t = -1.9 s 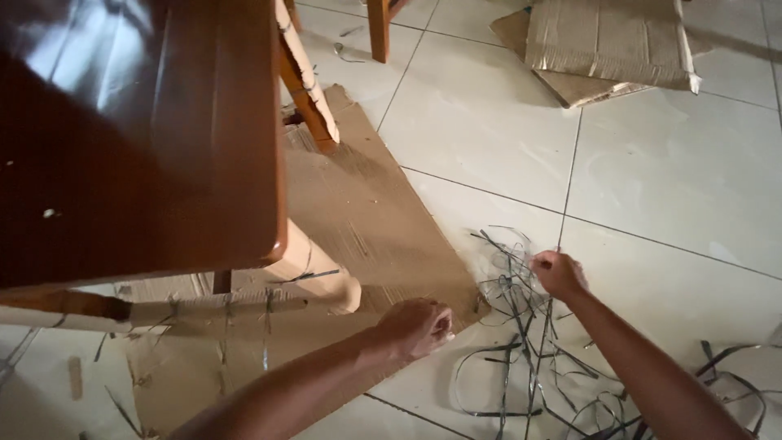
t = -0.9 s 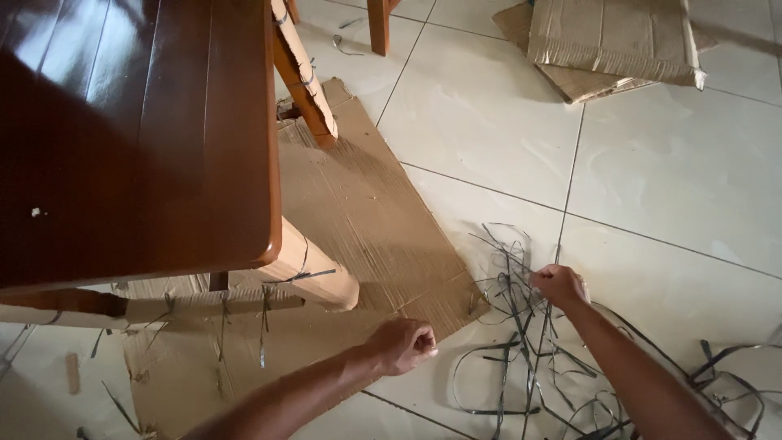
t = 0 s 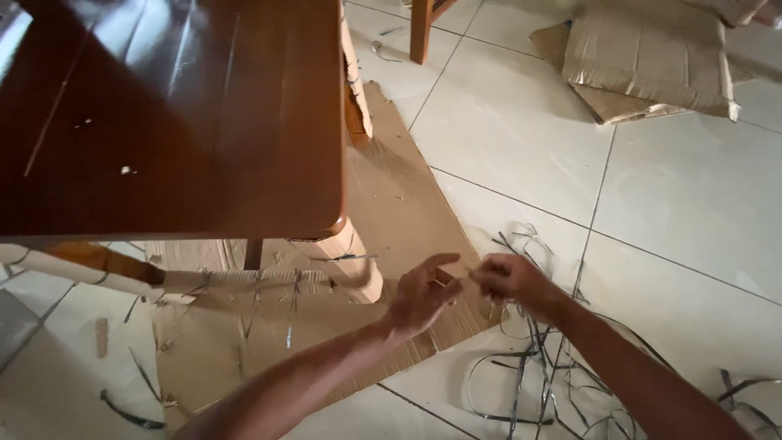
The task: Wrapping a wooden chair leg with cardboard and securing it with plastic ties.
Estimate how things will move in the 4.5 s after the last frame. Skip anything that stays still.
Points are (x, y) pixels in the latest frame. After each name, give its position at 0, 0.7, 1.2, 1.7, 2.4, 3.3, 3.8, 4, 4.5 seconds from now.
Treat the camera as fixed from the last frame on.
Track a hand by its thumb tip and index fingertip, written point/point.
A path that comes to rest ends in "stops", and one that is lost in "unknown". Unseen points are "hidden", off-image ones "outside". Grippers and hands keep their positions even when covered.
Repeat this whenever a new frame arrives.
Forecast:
dark plastic tie strip: (474, 273) (419, 285) (383, 226) (359, 242) (357, 240) (352, 287) stops
left hand: (458, 286)/(457, 263) (382, 299)/(382, 307) (319, 264)/(316, 249) (315, 254)/(318, 252) (324, 259)/(329, 237) (326, 289)/(331, 288) (343, 289)/(346, 290) (345, 286)/(349, 286) (355, 294)/(358, 296)
right hand: (477, 273)/(478, 280) (451, 271)/(457, 279) (400, 225)/(405, 230) (352, 241)/(355, 243) (352, 237)/(354, 241) (375, 289)/(371, 285) (368, 290)/(365, 283) (364, 291)/(364, 287) (362, 305)/(362, 303)

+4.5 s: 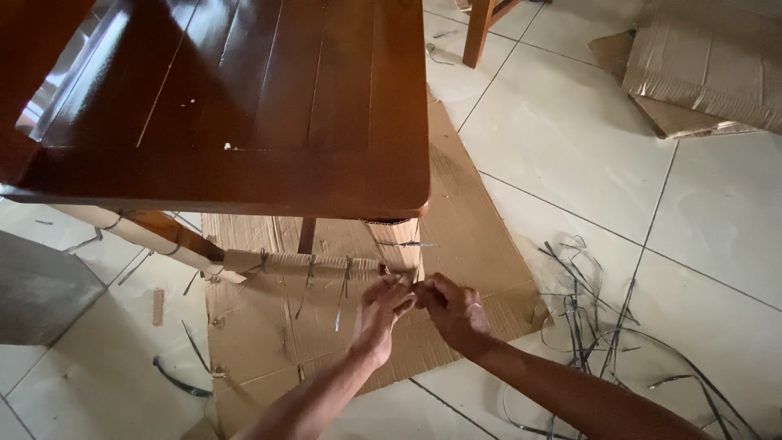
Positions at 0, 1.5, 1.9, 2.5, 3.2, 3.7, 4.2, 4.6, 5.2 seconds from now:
right hand: (417, 295)/(417, 293) (418, 279)/(421, 279) (424, 285)/(414, 276) (416, 280)/(416, 276) (414, 279)/(415, 277) (415, 281)/(416, 280) (419, 283)/(419, 280) (422, 282)/(425, 278) (426, 276)/(424, 275)

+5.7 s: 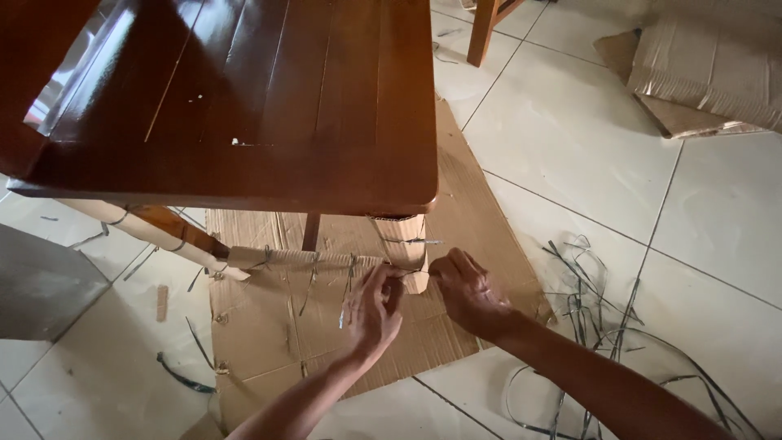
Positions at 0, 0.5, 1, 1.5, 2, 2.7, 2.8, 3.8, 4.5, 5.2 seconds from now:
left hand: (401, 280)/(406, 282) (402, 285)/(409, 287) (410, 284)/(412, 287) (406, 278)/(411, 281) (407, 274)/(416, 272) (414, 270)/(410, 275) (414, 270)/(410, 274) (408, 273)/(407, 274) stops
right hand: (435, 270)/(433, 272) (438, 278)/(432, 273) (419, 278)/(415, 274) (418, 279)/(417, 278) (423, 275)/(422, 275) (422, 274)/(435, 271) (421, 275)/(433, 273) (419, 280)/(418, 276) (419, 278)/(418, 277) (423, 283)/(426, 285)

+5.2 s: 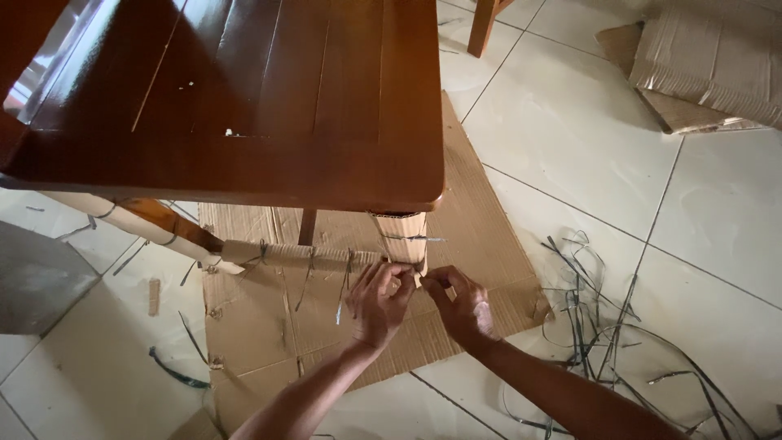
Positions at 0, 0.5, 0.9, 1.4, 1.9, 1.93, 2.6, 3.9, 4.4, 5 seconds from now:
short thin plastic strand: hidden hidden hidden hidden hidden hidden hidden (624, 301) (654, 324) (654, 365)
left hand: (407, 272)/(409, 273) (404, 274)/(406, 276) (419, 275)/(419, 282) (423, 269)/(417, 278) (420, 277)/(423, 287) (422, 279)/(422, 288) (476, 334)/(473, 330) (525, 343)/(523, 343) (526, 342)/(523, 339) (547, 352)/(547, 351)
right hand: (422, 280)/(425, 282) (426, 283)/(427, 283) (424, 282)/(428, 282) (425, 282)/(427, 285) (429, 304)/(428, 301) (431, 306)/(430, 303) (579, 320)/(578, 317) (632, 300)/(630, 299) (656, 332)/(647, 344) (662, 373)/(656, 378)

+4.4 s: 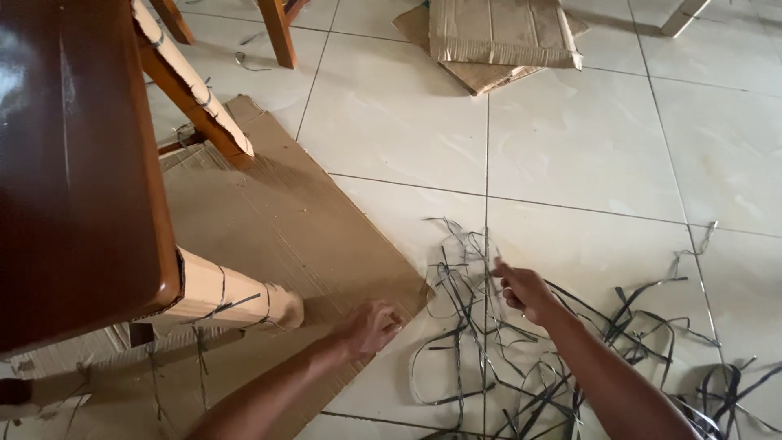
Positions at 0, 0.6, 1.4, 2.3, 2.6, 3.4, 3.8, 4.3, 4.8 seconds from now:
short thin plastic strand: (496, 259) (510, 292) (537, 250) (537, 250) (537, 250) hidden hidden hidden hidden
long thin plastic strand: hidden hidden hidden (479, 264) (488, 269) (598, 239) (566, 232) stops
dark plastic tie strip: hidden hidden hidden hidden hidden hidden (502, 298) (486, 282) (441, 278)
left hand: (398, 328)/(396, 325) (418, 328)/(419, 326) (478, 298)/(487, 283) (443, 350)/(447, 353) (441, 337)/(447, 338) (436, 317)/(436, 322) (430, 319)/(427, 330) (448, 319)/(456, 289) (427, 290)/(434, 282)
right hand: (498, 266)/(497, 278) (517, 296)/(515, 301) (495, 290)/(489, 299) (481, 273)/(485, 258) (495, 258)/(495, 270) (678, 202)/(683, 207) (509, 296)/(509, 298) (510, 261)/(507, 264) (453, 272)/(453, 277)

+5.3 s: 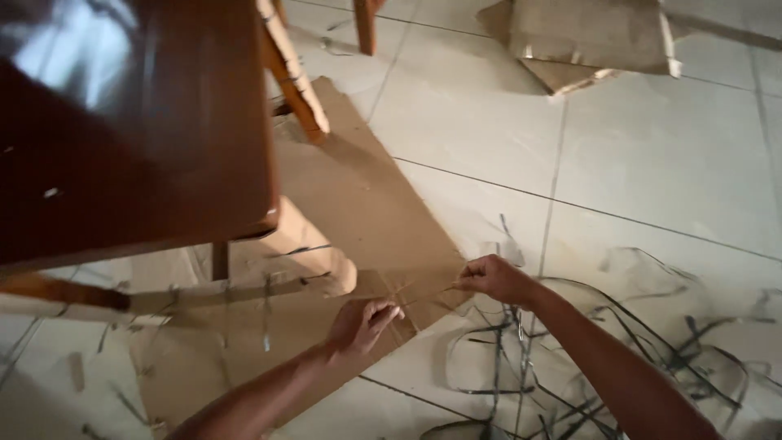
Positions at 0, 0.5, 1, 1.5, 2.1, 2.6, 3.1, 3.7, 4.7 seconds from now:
dark plastic tie strip: (430, 295) (389, 239) (346, 260) (354, 268) (341, 284) (341, 291) (342, 305) (334, 290) (333, 287)
left hand: (396, 311)/(396, 320) (318, 309)/(309, 298) (327, 288)/(325, 293) (321, 282)/(319, 286) (319, 289)/(320, 293) (331, 294)/(326, 293) (342, 298)/(344, 300) (344, 305)/(344, 308) (331, 293)/(336, 299)
right hand: (458, 284)/(462, 290) (404, 228)/(408, 233) (342, 248)/(346, 255) (344, 250)/(344, 255) (349, 271)/(353, 272) (344, 302)/(346, 298) (351, 314)/(349, 316) (329, 293)/(337, 292) (337, 292)/(340, 294)

